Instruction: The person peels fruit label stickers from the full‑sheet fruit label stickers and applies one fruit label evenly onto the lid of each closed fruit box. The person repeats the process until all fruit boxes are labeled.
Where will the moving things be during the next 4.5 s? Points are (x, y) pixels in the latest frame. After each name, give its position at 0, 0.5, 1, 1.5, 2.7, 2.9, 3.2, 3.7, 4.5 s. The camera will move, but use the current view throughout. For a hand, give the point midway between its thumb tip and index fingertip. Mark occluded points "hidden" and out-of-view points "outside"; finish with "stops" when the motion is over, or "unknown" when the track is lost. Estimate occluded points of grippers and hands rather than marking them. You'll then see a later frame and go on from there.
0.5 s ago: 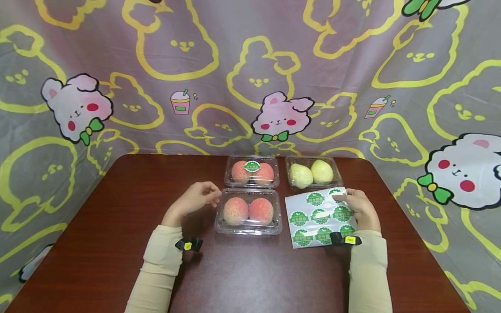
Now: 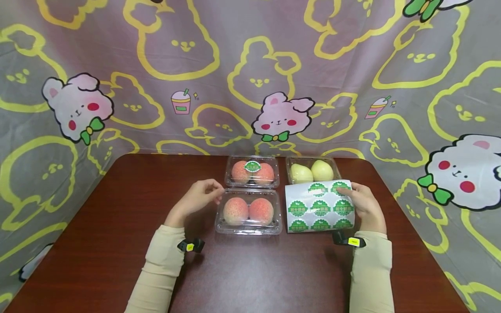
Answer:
white sheet of green fruit stickers: (319, 207) (321, 196) (320, 188) (311, 184) (288, 182) (285, 181) (281, 178) stops
green fruit label sticker: (297, 208) (297, 197) (297, 187) (287, 185) (263, 185) (259, 183) (255, 178) stops
left hand: (223, 193) (228, 193) (237, 192) (244, 189) (258, 190) (256, 188) (253, 184) (247, 170) (248, 170)
right hand: (337, 188) (340, 181) (344, 174) (334, 168) (314, 167) (311, 167) (303, 174) stops

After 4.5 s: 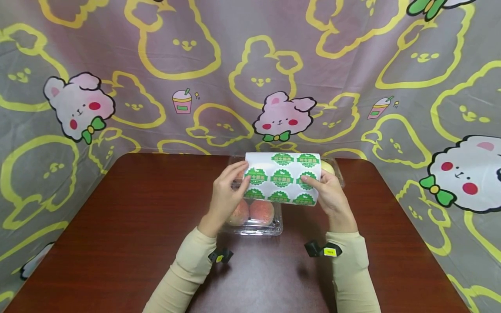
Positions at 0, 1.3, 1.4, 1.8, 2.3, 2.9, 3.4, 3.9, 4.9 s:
green fruit label sticker: (255, 177) (251, 180) (251, 179) (253, 181) (255, 182) (258, 184) (261, 184) stops
left hand: (249, 170) (249, 176) (248, 176) (248, 175) (250, 177) (253, 181) (255, 182) (257, 184) (257, 186)

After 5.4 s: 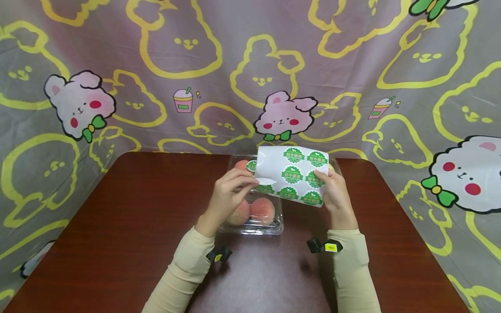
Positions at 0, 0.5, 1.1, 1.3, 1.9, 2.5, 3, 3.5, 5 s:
white sheet of green fruit stickers: (292, 175) (289, 176) (292, 178) (296, 179) (313, 184) (321, 194) (322, 201) (321, 208) (321, 215)
green fruit label sticker: (265, 182) (259, 182) (252, 178) (250, 176) (248, 175) (247, 176) (247, 176) (246, 177) (247, 182)
left hand: (258, 185) (257, 184) (251, 179) (249, 178) (245, 176) stops
right hand: (314, 170) (312, 170) (315, 172) (319, 174) (337, 178) (342, 186) (341, 192) (340, 200) (345, 209)

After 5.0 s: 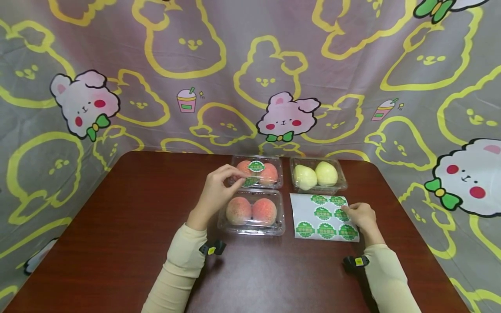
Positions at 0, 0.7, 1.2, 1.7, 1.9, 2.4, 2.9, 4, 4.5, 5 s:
green fruit label sticker: (249, 182) (249, 185) (250, 184) (250, 184) (250, 186) (251, 190) (251, 195) (254, 204) stops
left hand: (245, 179) (245, 182) (245, 181) (246, 182) (246, 183) (246, 186) (248, 190) (250, 198) stops
right hand: (347, 211) (340, 206) (323, 200) (307, 199) (300, 199) (288, 200) (282, 205) stops

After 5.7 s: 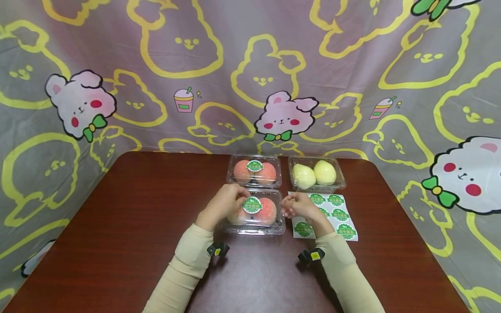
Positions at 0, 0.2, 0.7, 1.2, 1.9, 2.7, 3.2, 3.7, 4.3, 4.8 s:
left hand: (248, 199) (247, 200) (248, 200) (247, 197) (259, 210) (255, 215) (251, 217) (246, 213) (237, 205) (222, 198)

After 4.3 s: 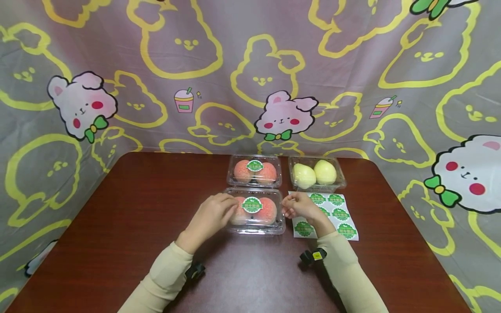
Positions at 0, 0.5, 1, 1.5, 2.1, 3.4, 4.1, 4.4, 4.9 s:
clear plastic box of two peaches: (251, 211) (251, 211) (251, 211) (250, 212) (243, 213) (233, 210) (224, 209) (219, 208) (217, 209)
green fruit label sticker: (252, 205) (252, 205) (252, 205) (250, 205) (243, 206) (234, 204) (224, 203) (218, 201) (217, 202)
left hand: (237, 205) (222, 197) (218, 200) (220, 202) (213, 204) (203, 204) (195, 203) (189, 202) (187, 206)
right hand: (282, 205) (282, 208) (282, 209) (282, 210) (275, 211) (265, 210) (255, 209) (249, 208) (248, 211)

